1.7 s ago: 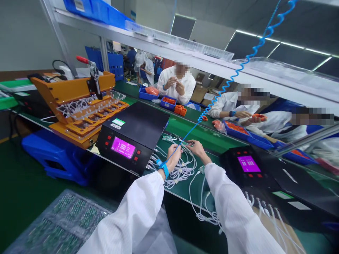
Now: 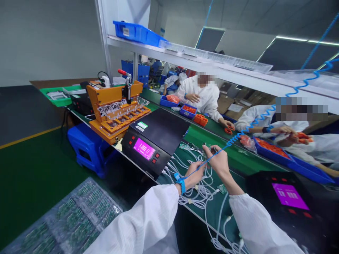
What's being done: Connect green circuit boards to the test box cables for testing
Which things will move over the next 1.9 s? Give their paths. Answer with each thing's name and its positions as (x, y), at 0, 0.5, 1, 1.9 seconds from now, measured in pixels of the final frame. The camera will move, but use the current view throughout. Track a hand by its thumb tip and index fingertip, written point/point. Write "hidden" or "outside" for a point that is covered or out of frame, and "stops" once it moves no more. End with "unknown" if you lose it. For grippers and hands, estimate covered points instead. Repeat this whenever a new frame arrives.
small green circuit board: (211, 150) (214, 147) (202, 145) (199, 152)
white test cable: (198, 182) (198, 181) (192, 175) (194, 174)
left hand: (207, 160)/(207, 170) (199, 158)/(200, 167) (194, 160)/(192, 156) (196, 149)/(198, 152)
right hand: (202, 144)/(208, 152) (215, 141)/(219, 146) (198, 138)/(198, 139) (202, 153)/(198, 149)

